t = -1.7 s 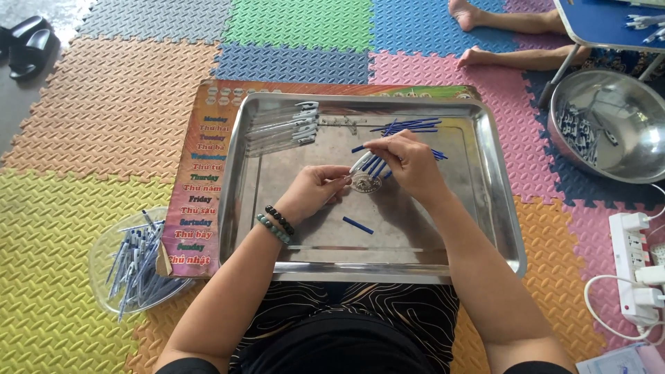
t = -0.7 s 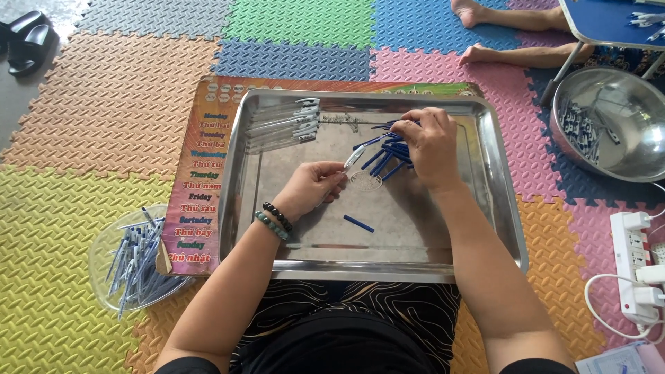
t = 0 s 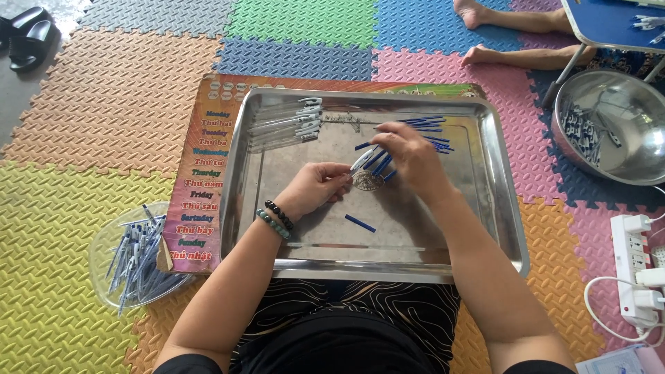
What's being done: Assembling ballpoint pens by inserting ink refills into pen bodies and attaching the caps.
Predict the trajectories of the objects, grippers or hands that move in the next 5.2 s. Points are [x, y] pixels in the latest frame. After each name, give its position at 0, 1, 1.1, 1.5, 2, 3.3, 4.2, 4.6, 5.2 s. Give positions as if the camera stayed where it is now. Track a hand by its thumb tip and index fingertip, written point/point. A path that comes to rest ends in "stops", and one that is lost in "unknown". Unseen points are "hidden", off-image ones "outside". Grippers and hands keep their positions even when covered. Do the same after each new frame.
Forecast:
short blue pen tube: [359, 223] [380, 172] [382, 166] [391, 144] [389, 141] [388, 148] hidden hidden hidden
left hand: [346, 180]/[353, 171] [349, 170]/[355, 156] [350, 170]/[357, 157] [353, 183]/[360, 170] [352, 181]/[360, 168] [346, 179]/[356, 167] [342, 184]/[352, 173] stops
right hand: [379, 146]/[370, 143] [391, 142]/[393, 113] [388, 142]/[389, 112] [400, 132]/[402, 117] [395, 136]/[394, 122] [398, 140]/[393, 138] [384, 157]/[376, 160] stops

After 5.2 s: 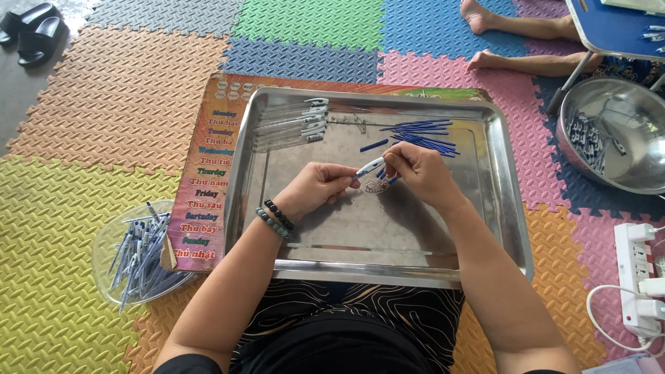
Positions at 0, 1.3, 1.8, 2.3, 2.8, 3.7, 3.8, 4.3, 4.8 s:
clear pen barrel with white clip: [354, 177] [146, 220] hidden hidden hidden hidden hidden hidden hidden
clear pen barrel with white clip: hidden hidden hidden hidden [300, 134] [357, 169] [355, 169] [349, 164] [351, 165]
thin blue ink refill: hidden hidden hidden hidden hidden hidden hidden [418, 128] [397, 144]
left hand: [348, 182]/[357, 173] [143, 231]/[142, 224] [279, 137]/[286, 123] [311, 142]/[301, 124] [304, 145]/[304, 139] [353, 182]/[356, 171] [353, 184]/[355, 172] [352, 176]/[349, 152] [349, 172]/[353, 150]
right hand: [390, 154]/[383, 161] [400, 143]/[399, 141] [385, 133]/[387, 131] [421, 138]/[423, 132] [414, 142]/[415, 137] [390, 144]/[385, 141] [386, 149]/[380, 146] [429, 137]/[424, 126] [412, 144]/[415, 143]

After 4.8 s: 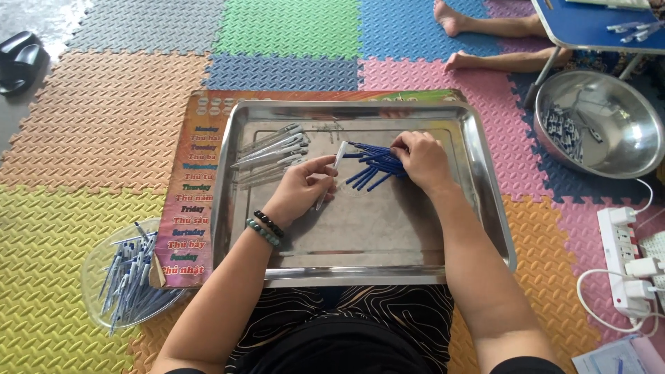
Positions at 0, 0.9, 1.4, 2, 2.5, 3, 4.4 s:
clear pen barrel with white clip: [332, 172] [344, 190] [346, 195] [339, 188] [343, 193] [346, 194] [339, 183]
thin blue ink refill: [378, 149] [391, 138] [377, 147] hidden hidden hidden hidden
short blue pen tube: hidden hidden hidden [384, 189] [372, 157] [377, 151] [371, 157]
left hand: [331, 180]/[333, 157] [340, 197]/[351, 178] [342, 202]/[353, 183] [340, 201]/[351, 180] [342, 199]/[352, 178] [343, 201]/[354, 178] [333, 187]/[345, 170]
right hand: [392, 148]/[395, 147] [403, 125]/[399, 118] [380, 139]/[394, 119] [374, 166]/[383, 152] [377, 150]/[378, 148] [376, 146]/[374, 138] [377, 153]/[370, 150]

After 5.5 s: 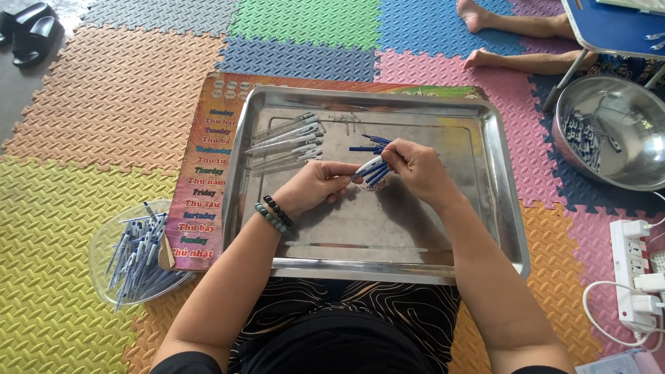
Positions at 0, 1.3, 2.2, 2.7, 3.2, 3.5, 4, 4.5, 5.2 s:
clear pen barrel with white clip: [353, 177] [356, 178] [145, 196] hidden hidden hidden hidden hidden hidden
clear pen barrel with white clip: hidden hidden [289, 169] [289, 169] [293, 166] [334, 161] [345, 167] [349, 171] [339, 164]
left hand: [347, 181]/[359, 166] [350, 183]/[362, 168] [138, 211]/[144, 200] [227, 154]/[229, 134] [291, 170]/[293, 166] [331, 168]/[340, 156] [343, 177]/[349, 160] [348, 180]/[354, 162] [340, 169]/[342, 156]
right hand: [384, 151]/[382, 156] [386, 144]/[391, 171] [378, 142]/[375, 140] [374, 147]/[377, 148] [374, 161]/[377, 156] [380, 141]/[379, 138] [377, 143]/[376, 141] [374, 150]/[372, 144] [416, 140]/[416, 139]

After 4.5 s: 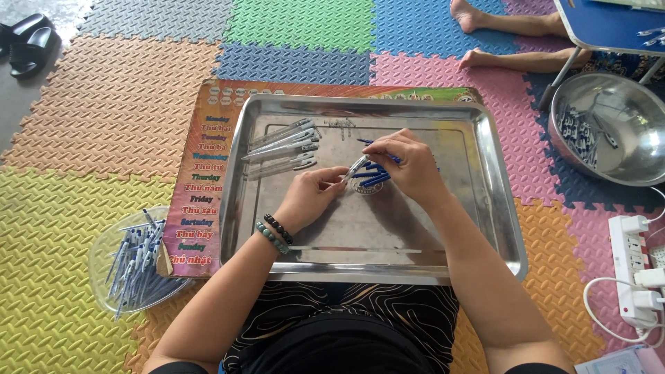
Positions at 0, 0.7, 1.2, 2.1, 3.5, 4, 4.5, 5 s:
right hand: [367, 157]/[366, 151] [410, 145]/[410, 144] [409, 134]/[407, 133] [373, 157]/[375, 152] [380, 148]/[384, 154] [387, 146]/[384, 145] [379, 154]/[382, 154] [375, 165]/[373, 163]

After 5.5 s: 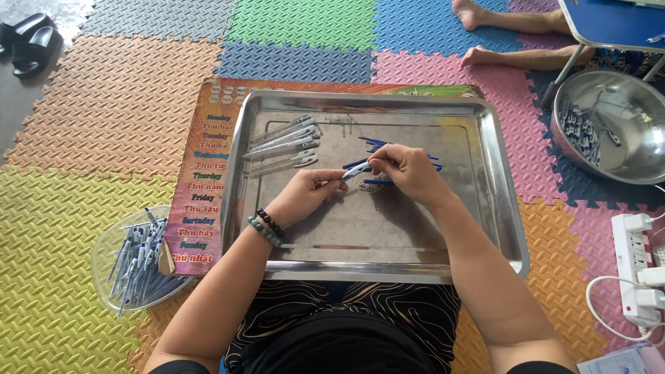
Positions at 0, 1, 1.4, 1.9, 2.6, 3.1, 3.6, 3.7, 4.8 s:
clear pen barrel with white clip: [341, 179] [342, 179] [344, 179] [344, 178] [134, 215] hidden hidden hidden hidden
clear pen barrel with white clip: [284, 168] [284, 168] [284, 168] [284, 168] [284, 168] [284, 168] [288, 169] [294, 160] [336, 168]
left hand: [337, 184]/[348, 174] [337, 185]/[349, 172] [340, 186]/[351, 172] [340, 187]/[351, 173] [128, 230]/[132, 217] [214, 163]/[223, 139] [288, 173]/[289, 165] [297, 168]/[299, 160] [341, 174]/[341, 153]
right hand: [372, 162]/[370, 166] [370, 154]/[371, 170] [372, 148]/[377, 173] [372, 145]/[378, 175] [380, 153]/[378, 150] [344, 135]/[340, 134] [367, 141]/[370, 135] [373, 140]/[373, 129] [383, 138]/[385, 136]

